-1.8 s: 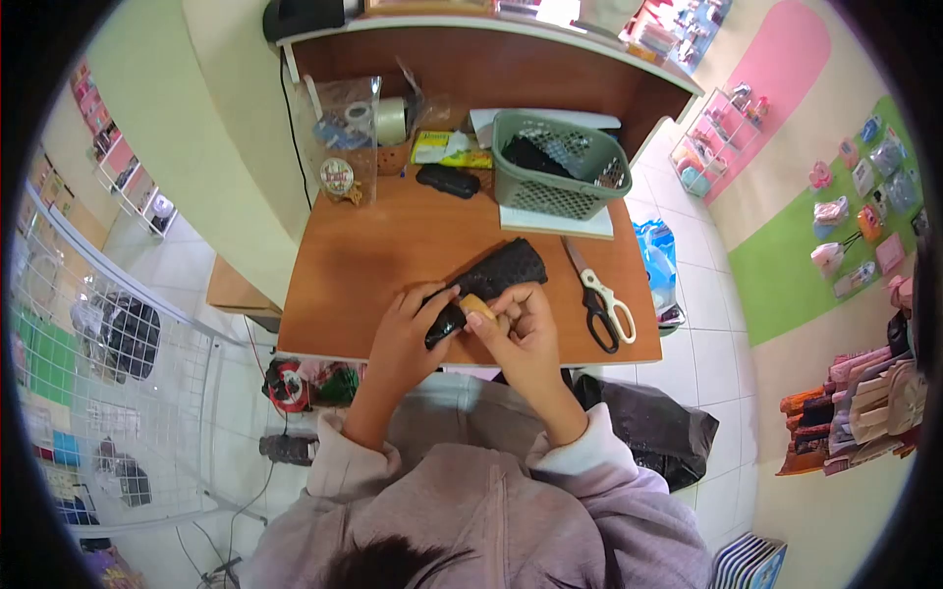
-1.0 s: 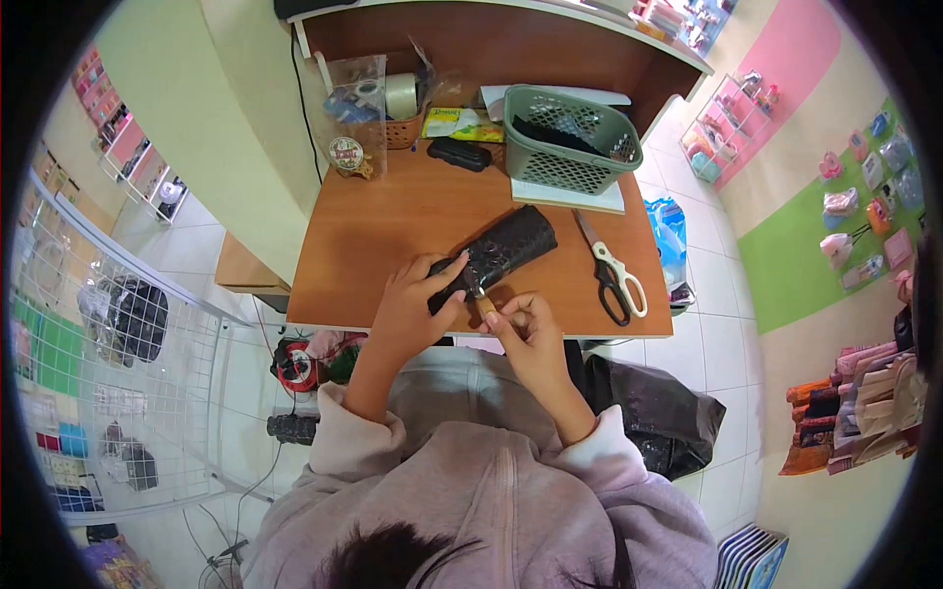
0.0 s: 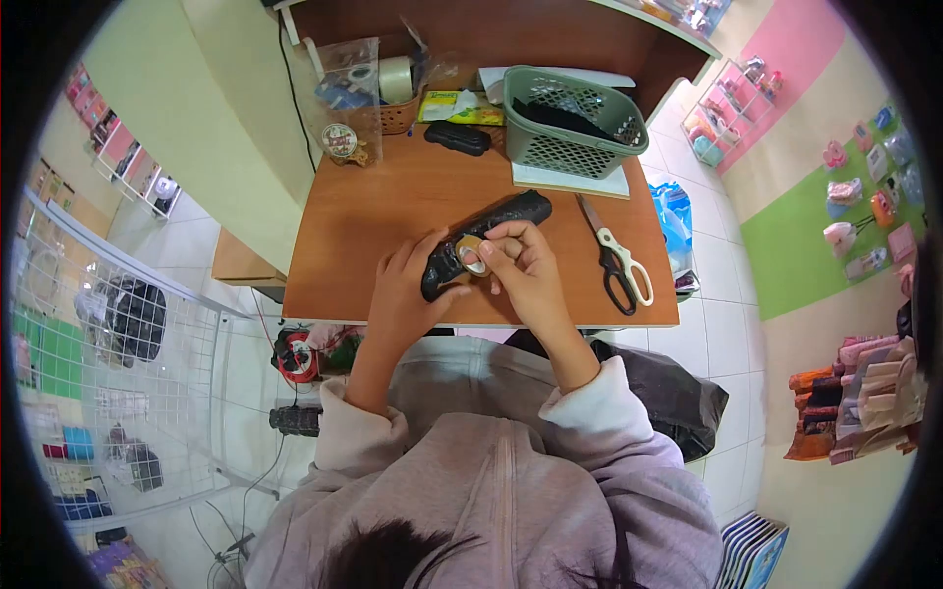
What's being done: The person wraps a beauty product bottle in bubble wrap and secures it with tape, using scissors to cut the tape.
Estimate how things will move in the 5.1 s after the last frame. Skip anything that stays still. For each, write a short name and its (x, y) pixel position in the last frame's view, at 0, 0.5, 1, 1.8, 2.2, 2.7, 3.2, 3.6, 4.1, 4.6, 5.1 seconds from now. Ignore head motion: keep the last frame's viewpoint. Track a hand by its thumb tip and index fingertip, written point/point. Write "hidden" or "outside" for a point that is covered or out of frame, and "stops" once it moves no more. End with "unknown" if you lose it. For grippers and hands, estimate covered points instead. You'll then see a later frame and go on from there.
bottle in black bubble wrap: (485, 234) (488, 239) (509, 251) (505, 256) (505, 256) (505, 253) (507, 265) (504, 260) stops
small roll of clear tape: (471, 255) (481, 276) (498, 288) (486, 298) (480, 290) (465, 283) (452, 285) (445, 278) (445, 286) stops
black and white scissors: (611, 250) (611, 250) (611, 250) (611, 250) (611, 248) (652, 268) (560, 332) (559, 335) (545, 319) (530, 306) (532, 306)
left hand: (462, 286)/(446, 235) (455, 280)/(447, 243) (469, 283)/(468, 246) (403, 272)/(396, 267) (489, 302)/(470, 285) (485, 291)/(464, 276) (477, 288)/(464, 286) (468, 270)/(464, 281) (451, 266)/(468, 265) (455, 269)/(463, 263) (453, 265)/(465, 272)
right hand: (484, 244)/(488, 234) (483, 277)/(493, 261) (490, 291)/(507, 278) (626, 262)/(635, 265) (621, 281)/(635, 275) (660, 311)/(663, 301) (572, 372)/(592, 355) (577, 363)/(588, 355) (557, 346)/(560, 339) (542, 333)/(540, 335) (541, 334)/(550, 336)

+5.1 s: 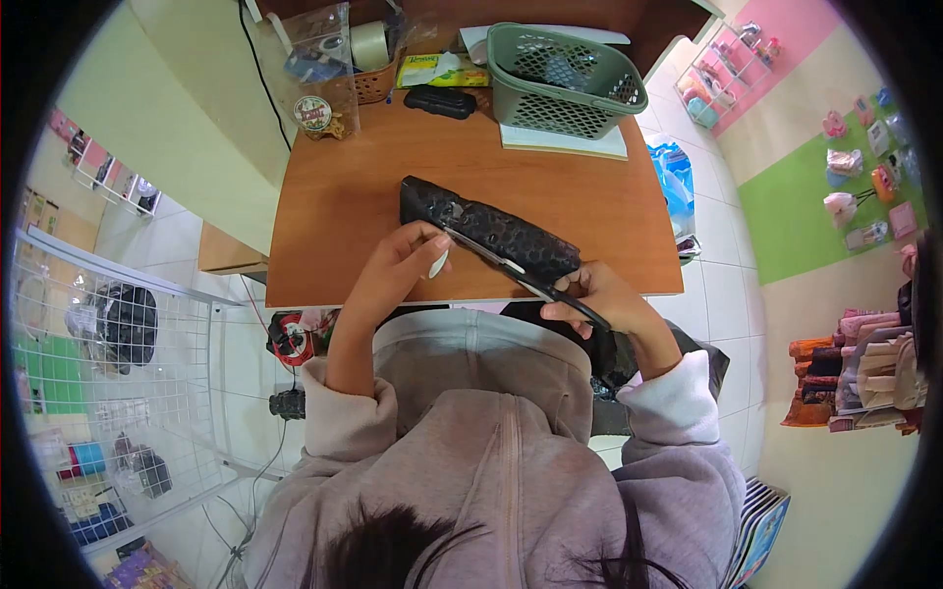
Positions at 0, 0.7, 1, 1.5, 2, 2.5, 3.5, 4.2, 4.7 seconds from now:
bottle in black bubble wrap: (489, 230) (491, 226) (491, 226) (476, 216) (491, 224) stops
small roll of clear tape: (436, 261) (428, 265) (423, 265) (395, 267) (436, 285) (451, 293) (481, 291) (497, 293) (497, 298)
black and white scissors: (528, 278) (585, 255) (599, 217) stops
left hand: (440, 238)/(453, 245) (431, 251)/(443, 249) (425, 263)/(435, 244) (400, 276)/(402, 247) (453, 311)/(404, 205) (463, 325)/(428, 217) (481, 322)/(467, 294) (502, 307)/(487, 302) (494, 311)/(496, 326)
right hand: (539, 309)/(549, 310) (594, 298)/(612, 294) (612, 249)/(636, 245) (445, 229)/(476, 183) (456, 287)/(454, 251) (469, 308)/(467, 292) (498, 293)/(511, 270) (560, 210)/(587, 184) (559, 191)/(581, 169)

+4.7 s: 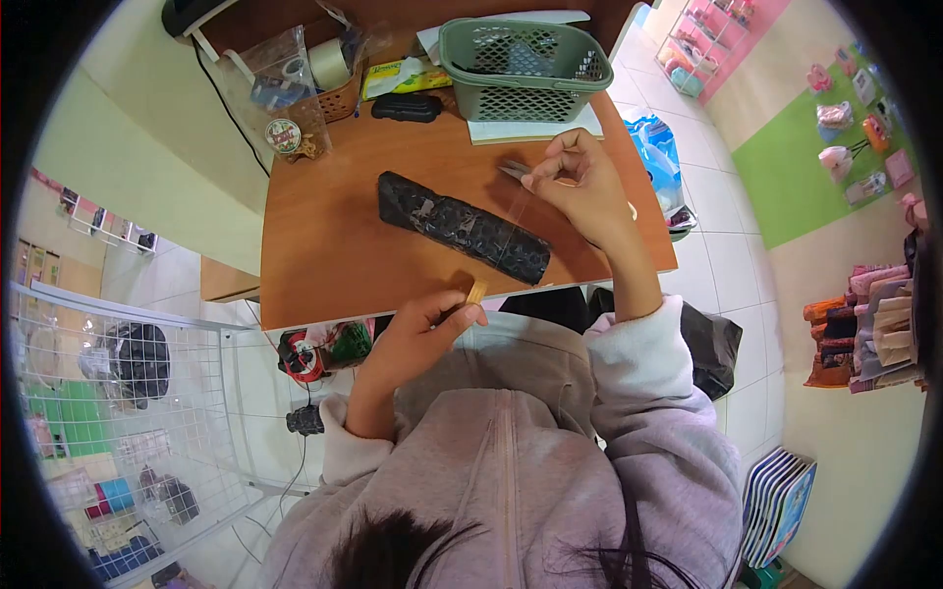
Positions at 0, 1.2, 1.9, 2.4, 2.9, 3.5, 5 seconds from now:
bottle in black bubble wrap: (464, 227) (464, 227) (464, 230) (465, 228) (469, 223) (478, 235) (478, 240)
small roll of clear tape: (473, 297) (476, 292) (476, 290) (477, 284) (480, 276) (506, 289) (527, 217)
left hand: (473, 310)/(479, 325) (478, 306)/(480, 318) (476, 304)/(484, 315) (471, 300)/(477, 308) (474, 296)/(479, 296) (466, 250)/(485, 206) (482, 237)/(477, 185)
right hand: (526, 179)/(547, 154) (517, 223)/(511, 198) (515, 229)/(523, 198) (531, 259)/(528, 204) (528, 243)/(514, 215) (553, 272)/(571, 275) (545, 208)/(554, 197)

